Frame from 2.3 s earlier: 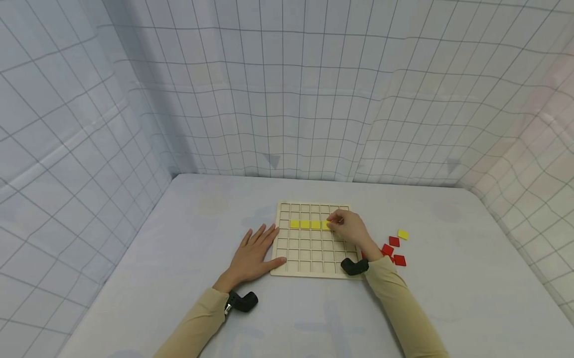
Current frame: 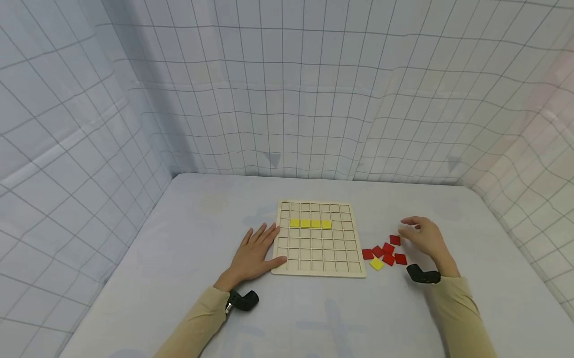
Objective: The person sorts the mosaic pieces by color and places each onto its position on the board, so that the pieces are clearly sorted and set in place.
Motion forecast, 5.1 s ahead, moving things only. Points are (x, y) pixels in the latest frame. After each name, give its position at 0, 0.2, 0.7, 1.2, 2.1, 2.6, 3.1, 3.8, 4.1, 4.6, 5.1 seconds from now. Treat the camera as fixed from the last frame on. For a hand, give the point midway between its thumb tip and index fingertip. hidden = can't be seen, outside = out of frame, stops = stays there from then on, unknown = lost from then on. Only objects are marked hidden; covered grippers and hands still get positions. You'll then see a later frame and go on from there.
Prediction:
yellow square tile: (403, 232) (403, 232) (403, 231) (404, 232) (403, 231) (382, 224) (356, 220) (338, 224) stops
right hand: (390, 226) (393, 229) (395, 232) (395, 234) (396, 233) (375, 225) (349, 220) (332, 223) stops

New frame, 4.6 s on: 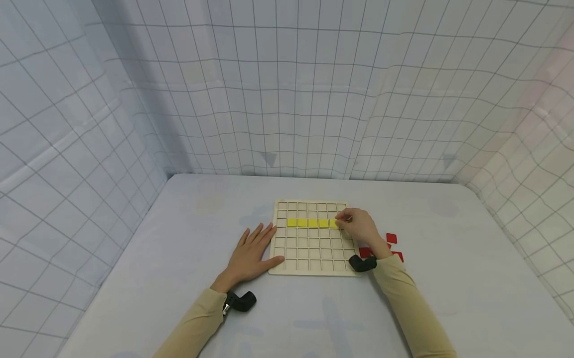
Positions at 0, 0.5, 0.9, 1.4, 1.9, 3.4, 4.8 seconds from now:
yellow square tile: (374, 261) (374, 261) (374, 261) (374, 261) (373, 260) (374, 266) (353, 228)
right hand: (327, 221) (327, 222) (332, 225) (356, 245) (367, 263) (366, 266) (345, 228)

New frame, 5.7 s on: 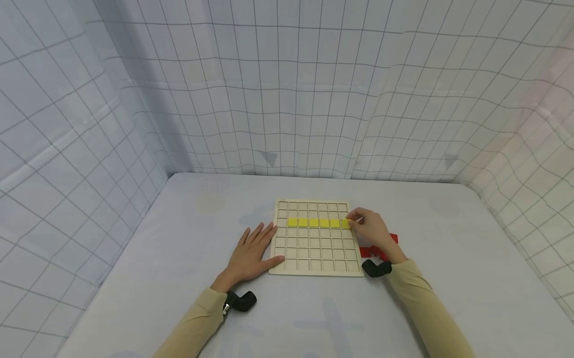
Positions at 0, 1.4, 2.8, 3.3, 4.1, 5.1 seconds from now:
red square tile: (366, 253) (366, 253) (366, 253) (365, 252) (364, 245) (366, 239)
right hand: (339, 221) (337, 222) (352, 239) (354, 247) (355, 244) (357, 241)

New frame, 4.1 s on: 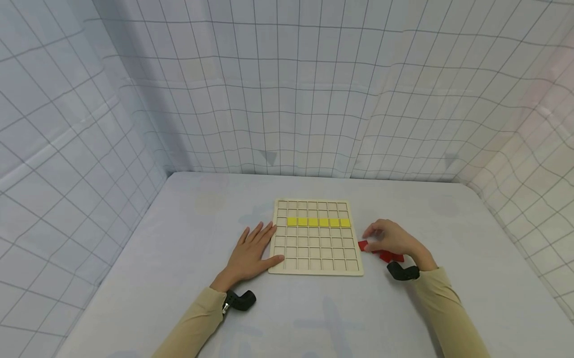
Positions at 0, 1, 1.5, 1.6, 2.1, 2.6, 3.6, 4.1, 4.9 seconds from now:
red square tile: (363, 245) (365, 238) (366, 237) (366, 237) (365, 234) (360, 230) (327, 226) (309, 227) (294, 230)
right hand: (355, 244) (357, 240) (357, 238) (358, 237) (357, 236) (353, 231) (321, 227) (304, 227) (288, 229)

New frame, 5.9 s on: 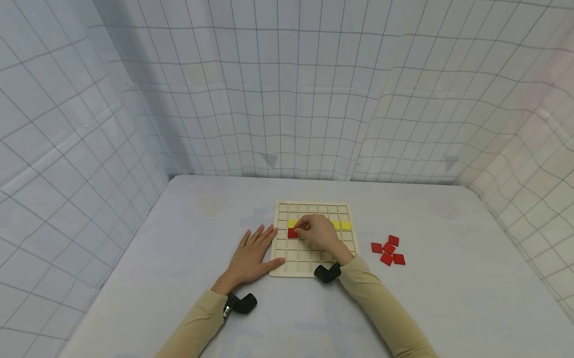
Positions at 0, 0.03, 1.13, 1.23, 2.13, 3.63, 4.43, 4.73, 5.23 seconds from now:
red square tile: (377, 248) (377, 248) (377, 248) (377, 248) hidden (375, 245) (373, 239) (372, 236) (370, 235)
right hand: (286, 231) (285, 231) (288, 237) (290, 238) (341, 246) (363, 245) (363, 243) (362, 238) (361, 235)

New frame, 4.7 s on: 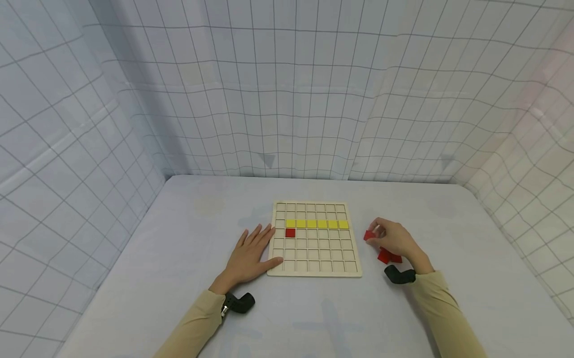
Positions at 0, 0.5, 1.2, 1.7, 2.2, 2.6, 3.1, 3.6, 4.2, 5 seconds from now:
red square tile: (370, 235) (367, 234) (357, 229) (339, 227) (318, 230) (308, 232) (303, 233) stops
right hand: (359, 237) (359, 234) (349, 229) (332, 227) (312, 230) (302, 231) (296, 231) stops

